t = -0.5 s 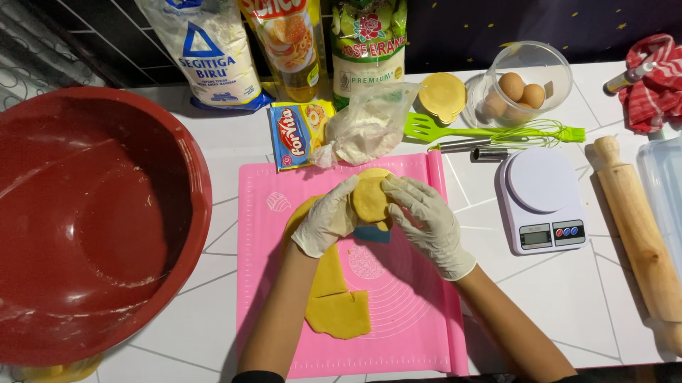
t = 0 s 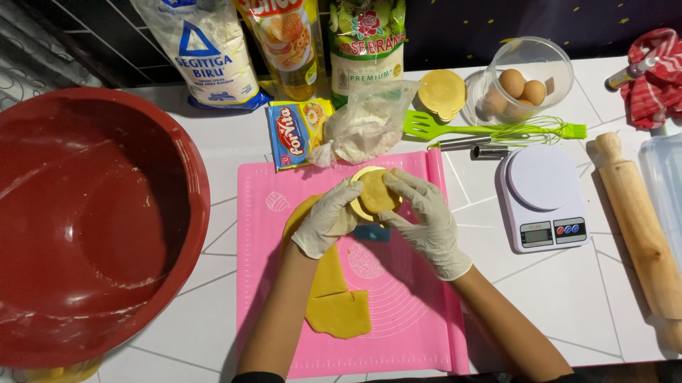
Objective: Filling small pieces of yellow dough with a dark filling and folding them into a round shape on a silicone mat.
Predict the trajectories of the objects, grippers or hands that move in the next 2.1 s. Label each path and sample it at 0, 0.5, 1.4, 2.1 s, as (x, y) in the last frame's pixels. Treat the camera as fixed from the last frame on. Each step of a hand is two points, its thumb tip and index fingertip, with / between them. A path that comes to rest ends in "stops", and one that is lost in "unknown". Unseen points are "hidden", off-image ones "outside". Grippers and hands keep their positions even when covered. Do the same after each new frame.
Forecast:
round yellow dough disc: (377, 190) (376, 197) (381, 198) (395, 193)
pale yellow round mold with tab: (370, 195) (376, 196) (382, 199) (395, 195)
left hand: (363, 185)/(368, 174) (365, 185)/(375, 173) (375, 205)/(368, 171) (367, 188)/(373, 174)
right hand: (370, 212)/(383, 179) (396, 196)/(400, 172) (398, 200)/(399, 196) (415, 195)/(412, 191)

